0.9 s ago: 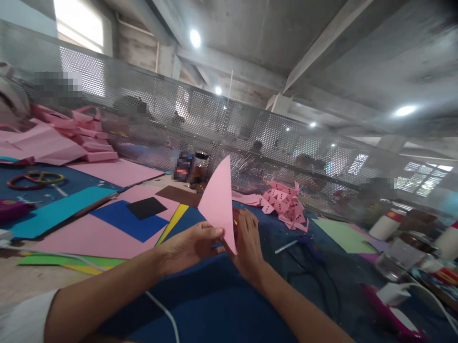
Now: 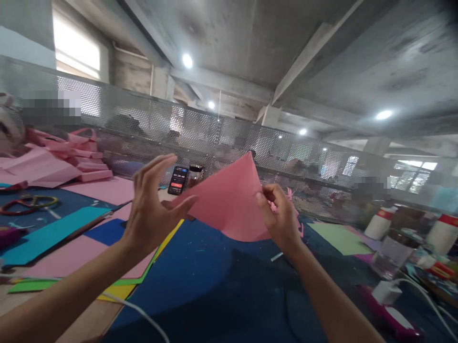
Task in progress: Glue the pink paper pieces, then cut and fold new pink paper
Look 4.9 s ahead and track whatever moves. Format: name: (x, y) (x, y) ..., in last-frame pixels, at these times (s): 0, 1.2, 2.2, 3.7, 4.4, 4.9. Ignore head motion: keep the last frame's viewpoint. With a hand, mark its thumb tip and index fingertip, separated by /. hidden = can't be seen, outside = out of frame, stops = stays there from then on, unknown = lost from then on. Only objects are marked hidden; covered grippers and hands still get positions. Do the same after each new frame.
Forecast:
pink paper square with a slit: (230, 200) (224, 295) (225, 301) stops
left hand: (198, 198)/(184, 163) (222, 267)/(230, 263) (221, 270)/(227, 263) (221, 271)/(227, 259) (221, 271)/(227, 261) (222, 270)/(228, 254)
right hand: (259, 196)/(258, 196) (244, 246)/(246, 256) (233, 239)/(235, 245) stops

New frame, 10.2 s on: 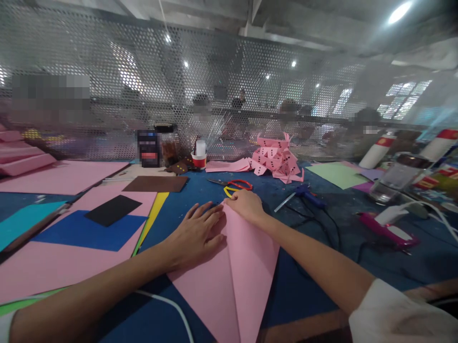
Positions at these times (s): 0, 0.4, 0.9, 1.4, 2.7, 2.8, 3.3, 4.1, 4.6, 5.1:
pink paper square with a slit: (230, 263) (229, 263) (228, 262) (229, 261) (229, 261) (229, 261) (230, 258) (229, 255) stops
left hand: (223, 236)/(225, 214) (224, 236)/(225, 213) (223, 236)/(225, 213) (224, 236)/(225, 212) (224, 242)/(228, 218) stops
right hand: (227, 199)/(231, 205) (229, 201)/(231, 205) (227, 198)/(232, 206) (230, 204)/(233, 210) (238, 207)/(243, 217) (237, 207)/(245, 217) stops

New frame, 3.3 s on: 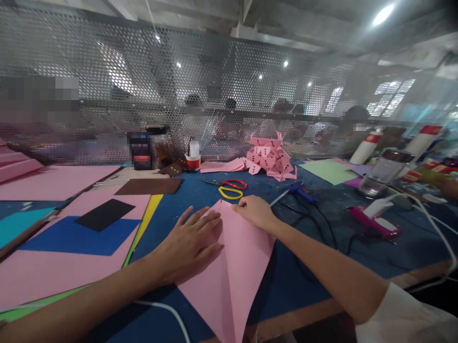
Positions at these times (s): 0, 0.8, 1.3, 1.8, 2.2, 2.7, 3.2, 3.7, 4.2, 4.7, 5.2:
pink paper square with a slit: (226, 257) (225, 254) (225, 254) (223, 252) (224, 253) (224, 253) (221, 246) (220, 245) (220, 245) (217, 241) (218, 241)
left hand: (221, 246)/(225, 220) (219, 242)/(222, 217) (220, 245)/(222, 220) (219, 243)/(221, 218) (219, 245)/(221, 222) (219, 245)/(222, 220) (216, 239)/(218, 217) (216, 239)/(219, 220) (216, 239)/(218, 220) (213, 235)/(216, 219) (212, 236)/(216, 221)

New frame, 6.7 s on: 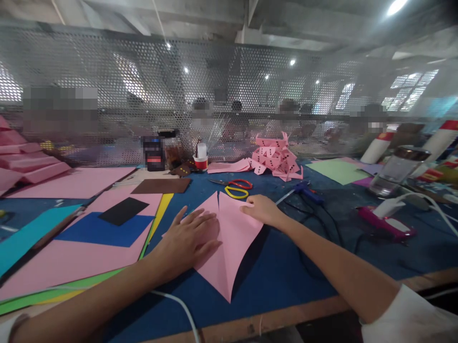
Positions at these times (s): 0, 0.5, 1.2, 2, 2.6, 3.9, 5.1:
pink paper square with a slit: (223, 236) (222, 236) (218, 230) (216, 227) (213, 227) (213, 226) (216, 223)
left hand: (218, 242)/(220, 221) (218, 242)/(221, 221) (215, 236)/(217, 217) (213, 232)/(215, 216) (212, 233)/(214, 217) (211, 229)/(213, 213) (213, 233)/(216, 215)
right hand: (242, 208)/(250, 213) (243, 209)/(250, 213) (242, 204)/(248, 209) (240, 202)/(249, 210) (239, 202)/(244, 205) (241, 202)/(246, 206) (243, 206)/(247, 209)

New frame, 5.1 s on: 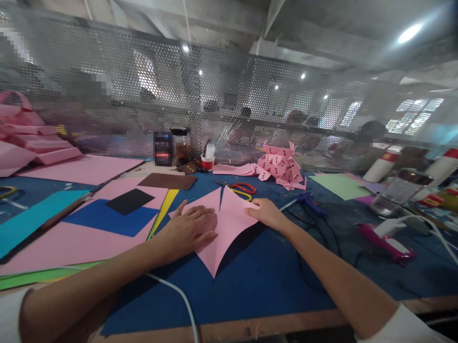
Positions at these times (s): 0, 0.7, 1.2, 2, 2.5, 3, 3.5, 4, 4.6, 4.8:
left hand: (216, 233)/(220, 216) (214, 230)/(219, 214) (214, 230)/(219, 214) (215, 232)/(220, 215) (214, 232)/(220, 215) (214, 232)/(221, 216) (212, 232)/(220, 218) (212, 232)/(220, 217) (212, 233)/(220, 227) (213, 232)/(220, 223)

